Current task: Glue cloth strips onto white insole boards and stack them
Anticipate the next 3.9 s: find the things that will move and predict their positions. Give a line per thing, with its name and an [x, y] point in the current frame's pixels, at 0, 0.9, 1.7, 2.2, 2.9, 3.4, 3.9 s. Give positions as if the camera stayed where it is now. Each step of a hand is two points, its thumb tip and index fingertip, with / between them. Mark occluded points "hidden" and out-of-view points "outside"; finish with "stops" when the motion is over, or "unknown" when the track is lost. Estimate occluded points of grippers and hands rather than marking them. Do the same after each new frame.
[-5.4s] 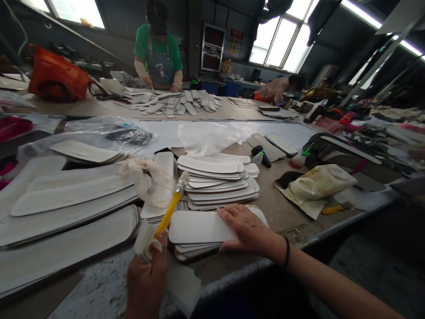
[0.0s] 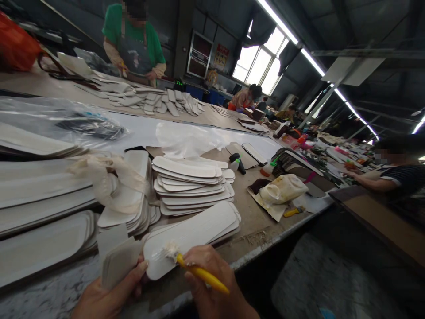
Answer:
yellow-handled glue brush: [196, 270] [260, 233] [183, 286] [220, 251] [173, 235] [171, 238] [234, 213]
bundle of white cloth strips: [120, 261] [96, 294] outside outside [116, 278] [124, 267] [114, 270]
white cloth strip: hidden hidden [147, 295] [205, 284] [192, 249] [193, 250] [190, 238]
left hand: [149, 258]/[143, 270] [133, 272]/[133, 277] [147, 312]/[160, 291] [162, 312]/outside [149, 260]/[144, 267] [156, 252]/[145, 267] [148, 257]/[137, 265]
right hand: [192, 275]/[184, 263] [242, 230]/[232, 232] [149, 295]/[162, 292] [203, 240]/[204, 247] [166, 251]/[178, 247] [163, 252]/[172, 247] [226, 216]/[228, 219]

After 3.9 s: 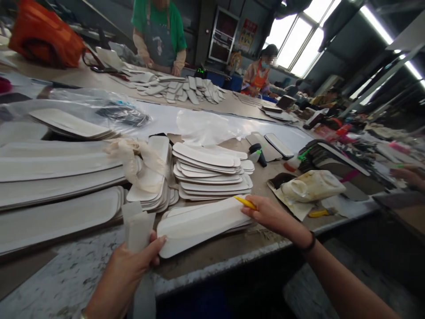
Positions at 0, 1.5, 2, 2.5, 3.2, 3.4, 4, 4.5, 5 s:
yellow-handled glue brush: [251, 206] [272, 216] [265, 224] [261, 160] [205, 220] [228, 216] [259, 209] [236, 230] [223, 223]
bundle of white cloth strips: [139, 239] [130, 250] [121, 248] [137, 228] [144, 243] [144, 241] [146, 237] [147, 241] [146, 242]
white insole board: [205, 225] [208, 225] [204, 224] [210, 166] stops
white cloth strip: [205, 223] [209, 224] [205, 224] [210, 166] stops
left hand: [167, 234]/[157, 239] [161, 239]/[153, 245] [153, 235]/[146, 246] [166, 218]/[160, 229] [170, 235]/[165, 242] [170, 234]/[165, 242] [169, 236]/[162, 247] [169, 239]/[165, 245] [172, 238]/[166, 246]
right hand: [243, 207]/[245, 211] [247, 208]/[257, 213] [249, 209]/[257, 221] [247, 156]/[255, 166] [195, 212]/[204, 216] [217, 210]/[223, 214] [248, 207]/[247, 208] [231, 227]/[224, 219] [217, 217]/[215, 221]

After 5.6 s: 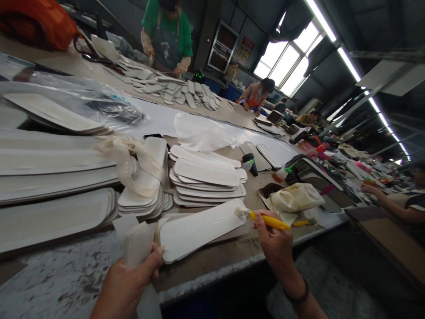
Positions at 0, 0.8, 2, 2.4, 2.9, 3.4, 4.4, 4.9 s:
yellow-handled glue brush: [262, 218] [226, 253] [234, 253] [203, 227] [184, 221] [179, 224] [249, 210] [242, 208]
bundle of white cloth strips: [138, 248] [125, 292] [159, 305] [132, 254] [135, 248] [143, 247] [143, 237] [138, 230]
white cloth strip: hidden hidden [214, 299] [204, 251] [201, 242] [202, 245] [206, 228] [202, 229]
left hand: [164, 244]/[157, 252] [163, 273]/[169, 272] [177, 288]/[176, 298] [168, 242]/[159, 243] [165, 241]/[158, 243] [165, 244]/[161, 241] [171, 234]/[157, 240] [163, 228]/[147, 242]
right hand: [257, 214]/[255, 215] [211, 258]/[203, 262] [219, 239]/[219, 245] [190, 239]/[202, 242] [176, 233]/[183, 233] [177, 233]/[181, 232] [244, 214]/[247, 219] [240, 213]/[242, 216]

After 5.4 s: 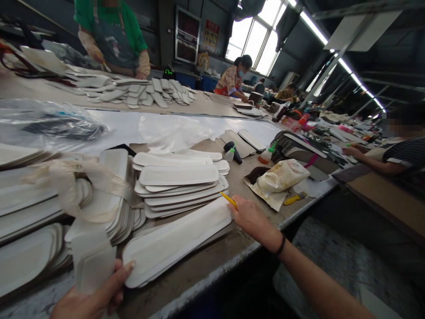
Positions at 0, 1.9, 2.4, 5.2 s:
yellow-handled glue brush: [232, 203] [245, 236] [240, 232] [287, 178]
bundle of white cloth strips: [95, 269] [49, 309] [57, 297] hidden
white insole board: [181, 240] [179, 254] [178, 250] [166, 181]
white cloth strip: [181, 240] [181, 251] [180, 249] [166, 181]
left hand: [138, 255]/[119, 270] [95, 275]/[105, 271] [98, 271]/[100, 288] unknown
right hand: [229, 203]/[230, 207] [222, 227]/[226, 229] [221, 216]/[220, 225] [282, 181]/[283, 185]

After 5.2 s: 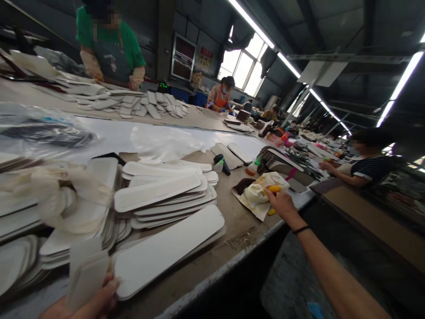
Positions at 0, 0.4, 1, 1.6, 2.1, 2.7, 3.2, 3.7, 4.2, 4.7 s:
yellow-handled glue brush: [272, 190] [254, 207] [171, 246] [223, 220] [217, 227] [200, 248] [171, 257] [222, 222] [243, 215] [170, 274]
bundle of white cloth strips: hidden [88, 281] [85, 284] [95, 281] [95, 281] [95, 280] [90, 283] [93, 283] [81, 287] outside
right hand: [268, 192]/[269, 196] [248, 203]/[246, 211] [165, 239]/[165, 244] [218, 217]/[217, 219] [212, 229]/[207, 227] [197, 247]/[188, 241] [164, 257]/[158, 257] [218, 220]/[217, 219] [236, 213]/[236, 211] [154, 274]/[152, 285]

